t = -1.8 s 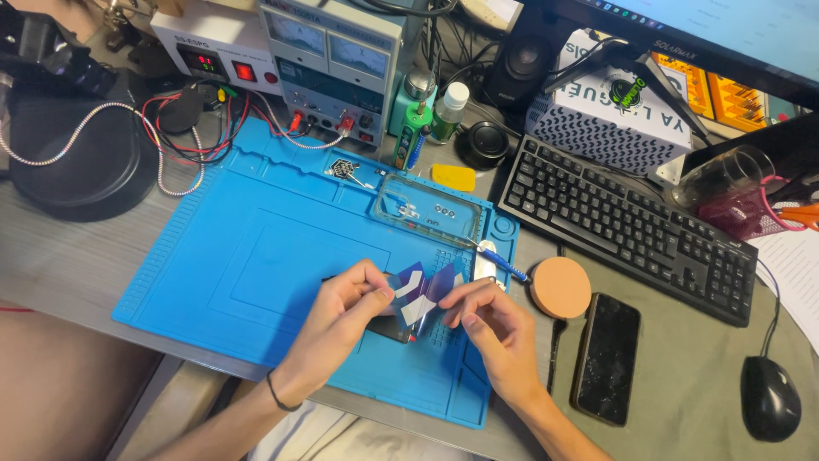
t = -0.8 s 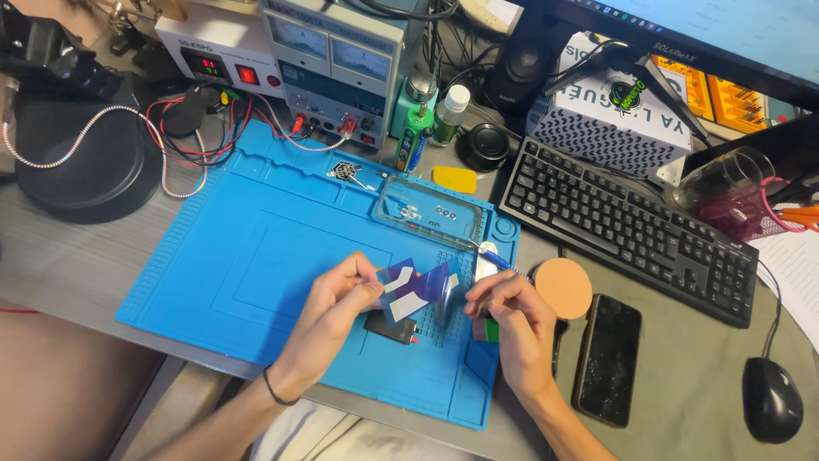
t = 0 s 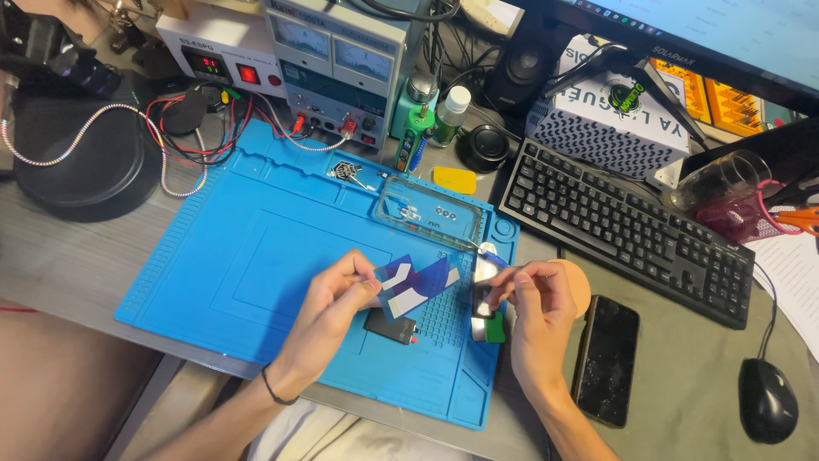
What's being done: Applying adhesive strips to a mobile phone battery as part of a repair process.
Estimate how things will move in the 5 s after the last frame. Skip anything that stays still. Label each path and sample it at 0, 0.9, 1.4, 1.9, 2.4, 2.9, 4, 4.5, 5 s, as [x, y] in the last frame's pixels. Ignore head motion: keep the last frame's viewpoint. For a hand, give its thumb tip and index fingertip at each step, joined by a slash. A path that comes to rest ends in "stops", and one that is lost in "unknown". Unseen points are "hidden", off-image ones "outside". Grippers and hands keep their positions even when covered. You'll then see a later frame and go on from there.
black L-shaped phone battery: [390, 323] [390, 323] [390, 323] [390, 323] [390, 323] [428, 320] [458, 324] [448, 325] [441, 328]
blue adhesive strip sheet: [416, 286] [406, 277] [399, 263] [393, 253] [390, 242] [408, 263] [412, 321] [397, 325] [387, 313]
left hand: [376, 281]/[370, 295] [364, 272]/[358, 287] [353, 263]/[351, 274] [349, 257]/[345, 268] [346, 248]/[347, 259] [364, 275]/[365, 282] [368, 355]/[360, 381] [369, 361]/[368, 389] [402, 384]/[393, 362]
right hand: [521, 274]/[516, 280] [555, 257]/[551, 261] [544, 260]/[540, 251] [538, 269]/[520, 255] [394, 360]/[413, 302] [418, 349]/[439, 323] [454, 355]/[458, 324] [449, 356]/[453, 325] [438, 359]/[445, 328]

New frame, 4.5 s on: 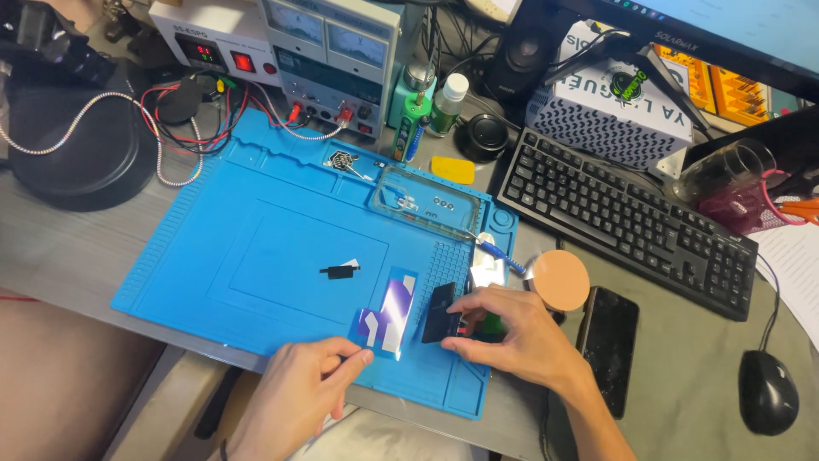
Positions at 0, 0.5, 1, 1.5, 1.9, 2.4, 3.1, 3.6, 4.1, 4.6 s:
black L-shaped phone battery: [440, 315] [437, 318] [432, 319] [417, 309] [412, 310] [390, 319] stops
left hand: [366, 353]/[365, 381] [399, 375]/[390, 354] [428, 326]/[416, 330] [412, 323]/[382, 324] [401, 340]/[381, 327] [365, 349]/[381, 307] [358, 347]/[373, 319] [359, 345]/[372, 319] [357, 340]/[373, 316] [356, 338]/[370, 319]
right hand: [446, 348]/[451, 317] [435, 351]/[442, 320] [430, 346]/[435, 308] [410, 352]/[438, 290] [414, 344]/[438, 300] [396, 355]/[418, 317] [401, 361]/[415, 324] [420, 334]/[426, 317] [418, 320]/[422, 298] [416, 319]/[421, 300]

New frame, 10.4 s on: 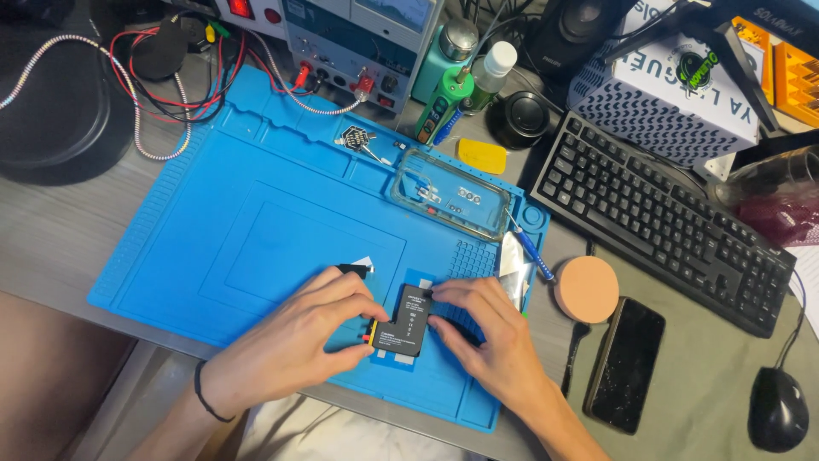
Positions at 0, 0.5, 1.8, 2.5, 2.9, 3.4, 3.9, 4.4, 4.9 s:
right hand: [431, 321]/[434, 300] [444, 316]/[442, 303] [460, 313]/[438, 302] [456, 315]/[433, 305] [433, 324]/[433, 304] [428, 328]/[433, 302] stops

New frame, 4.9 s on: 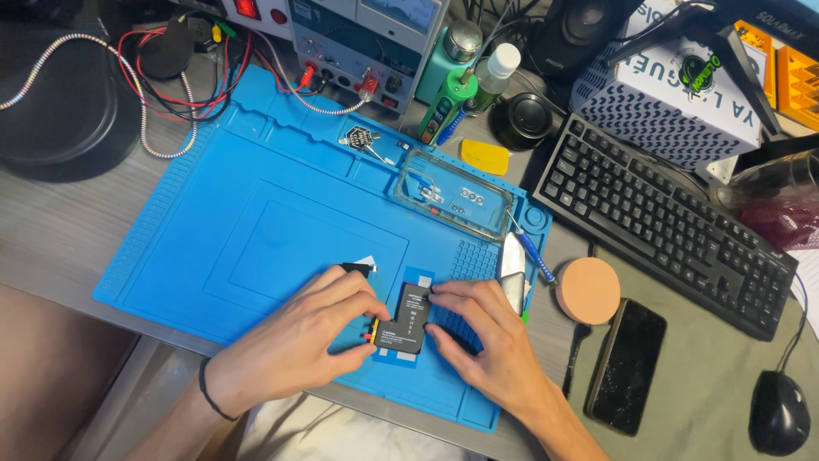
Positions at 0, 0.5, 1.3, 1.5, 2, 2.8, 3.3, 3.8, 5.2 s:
left hand: [371, 347]/[383, 326] [371, 345]/[384, 324] [373, 347]/[384, 323] [373, 346]/[384, 324] [374, 347]/[384, 323] [374, 346]/[387, 323] [387, 335]/[382, 323] [388, 328]/[408, 315] [394, 371]/[395, 340]
right hand: [429, 328]/[432, 299] [428, 327]/[431, 302] [426, 328]/[431, 289] [428, 328]/[431, 290] [426, 327]/[429, 289] [427, 324]/[429, 290] [432, 324]/[434, 293] [445, 325]/[417, 301] [434, 335]/[430, 301]

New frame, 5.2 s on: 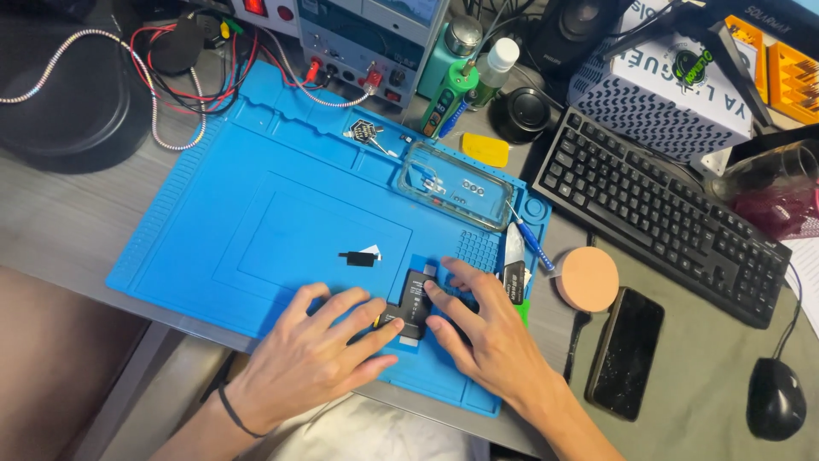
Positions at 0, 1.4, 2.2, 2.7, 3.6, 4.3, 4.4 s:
black L-shaped phone battery: [411, 309] [410, 309] [417, 310] [426, 316] [418, 326] [422, 319] [422, 319]
blue adhesive strip sheet: [411, 310] [410, 310] [418, 310] [426, 314] [420, 326] [426, 316] [425, 316]
left hand: [395, 355]/[396, 325] [365, 302]/[368, 311] [390, 305]/[390, 320] [412, 309]/[414, 327] [391, 349]/[400, 282] [404, 351]/[412, 327] [405, 348]/[415, 324]
right hand: [433, 319]/[429, 287] [448, 307]/[440, 295] [402, 407]/[435, 313] [423, 339]/[448, 330] [430, 324]/[462, 295] [448, 322]/[438, 310] [448, 318]/[435, 307]

